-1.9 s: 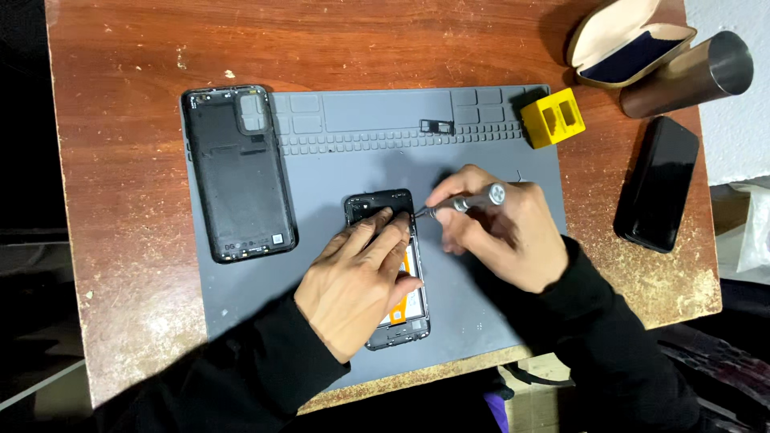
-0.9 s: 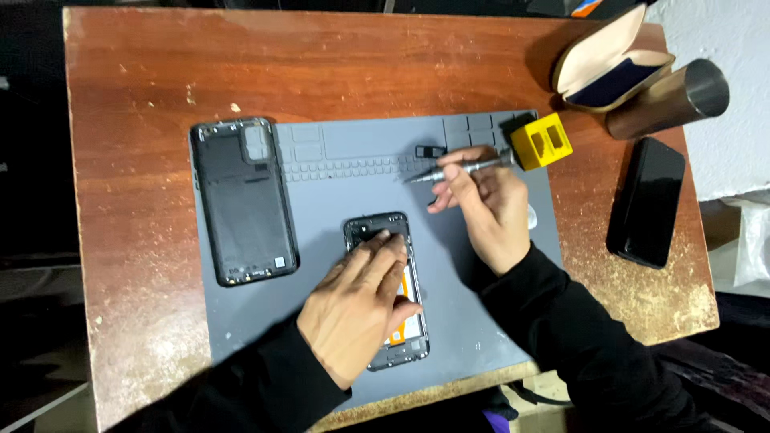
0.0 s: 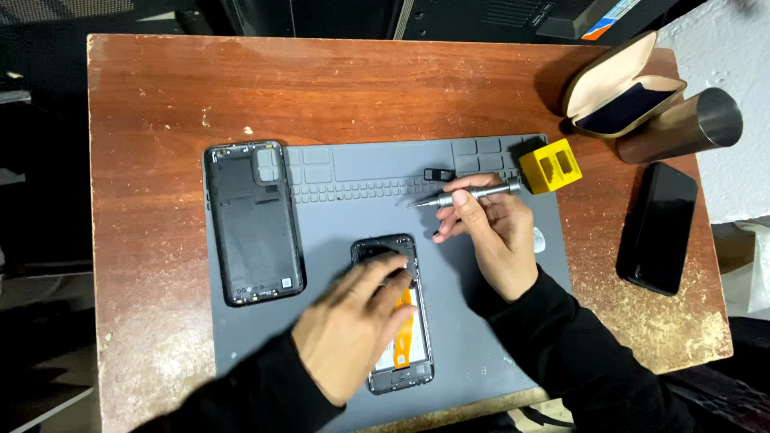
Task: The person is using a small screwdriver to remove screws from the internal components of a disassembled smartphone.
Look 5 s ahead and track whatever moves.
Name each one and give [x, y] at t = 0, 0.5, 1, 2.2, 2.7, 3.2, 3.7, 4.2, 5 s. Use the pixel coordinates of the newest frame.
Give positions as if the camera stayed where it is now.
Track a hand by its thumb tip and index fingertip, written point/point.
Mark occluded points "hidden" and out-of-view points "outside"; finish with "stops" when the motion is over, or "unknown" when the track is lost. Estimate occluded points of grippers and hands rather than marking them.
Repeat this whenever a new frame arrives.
silver precision screwdriver: [464, 196] [455, 258] [429, 266] [412, 265] [414, 272] [393, 275] [397, 278] [383, 275] [401, 269]
left hand: [415, 312]/[405, 274] [356, 275]/[371, 264] [341, 264]/[356, 251] [344, 270]/[354, 255] [343, 274]/[353, 256] [341, 275]/[349, 259] [346, 276]/[356, 268] [340, 277]/[354, 265] [348, 280]/[351, 270]
right hand: [457, 193]/[444, 194] [448, 261]/[434, 255] [422, 268]/[410, 261] [406, 270]/[396, 263] [401, 278]/[398, 271] [363, 281]/[406, 299] [355, 285]/[380, 279] [364, 296]/[409, 300] [374, 277]/[378, 274]

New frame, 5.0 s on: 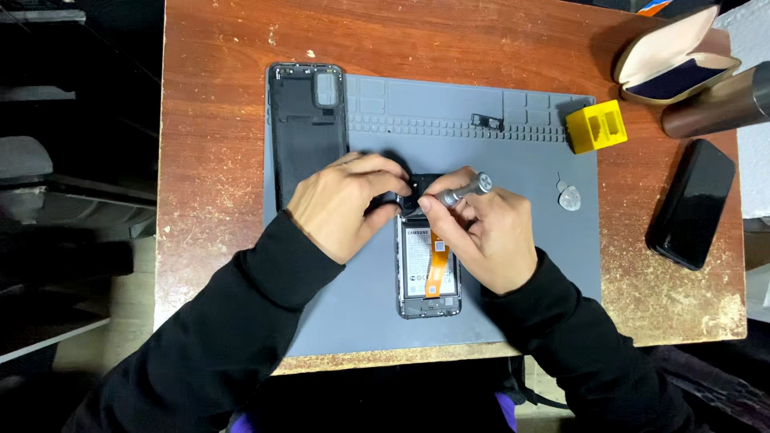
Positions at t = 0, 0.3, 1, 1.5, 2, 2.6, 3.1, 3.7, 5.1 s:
silver precision screwdriver: [452, 195] [454, 191] [449, 184] [451, 195] [448, 218] [452, 250] stops
right hand: [425, 200]/[428, 199] [433, 200]/[439, 199] [434, 197]/[444, 195] [427, 195]/[436, 193] [420, 216]/[428, 208] [430, 239]/[431, 225] [427, 245]/[422, 236] stops

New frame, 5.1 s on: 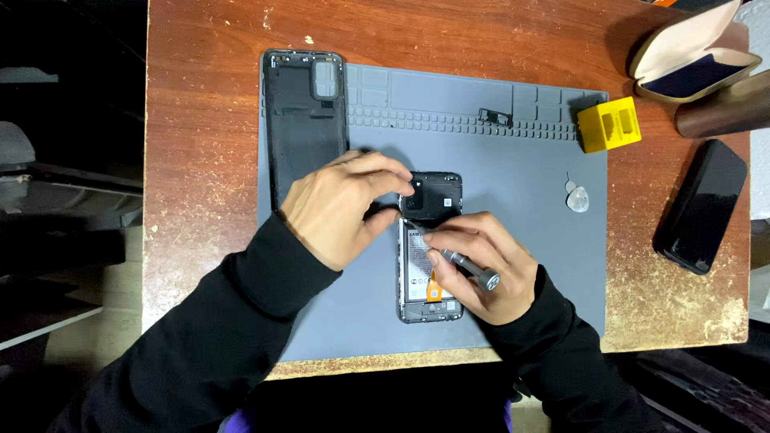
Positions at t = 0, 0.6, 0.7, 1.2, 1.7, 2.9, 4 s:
silver precision screwdriver: [456, 257] [444, 211] [441, 209] [446, 207] [442, 199] [443, 201] [526, 233]
left hand: [390, 211]/[407, 195] [391, 210]/[406, 195] [390, 212]/[408, 194] [413, 216]/[409, 211] [418, 228]/[386, 215] [430, 224]/[414, 200] [410, 287]/[404, 231]
right hand: [433, 250]/[431, 237] [410, 214]/[433, 213] [405, 206]/[431, 208] [415, 212]/[418, 188] [389, 202]/[450, 219] [408, 203]/[441, 211] [511, 237]/[514, 220]

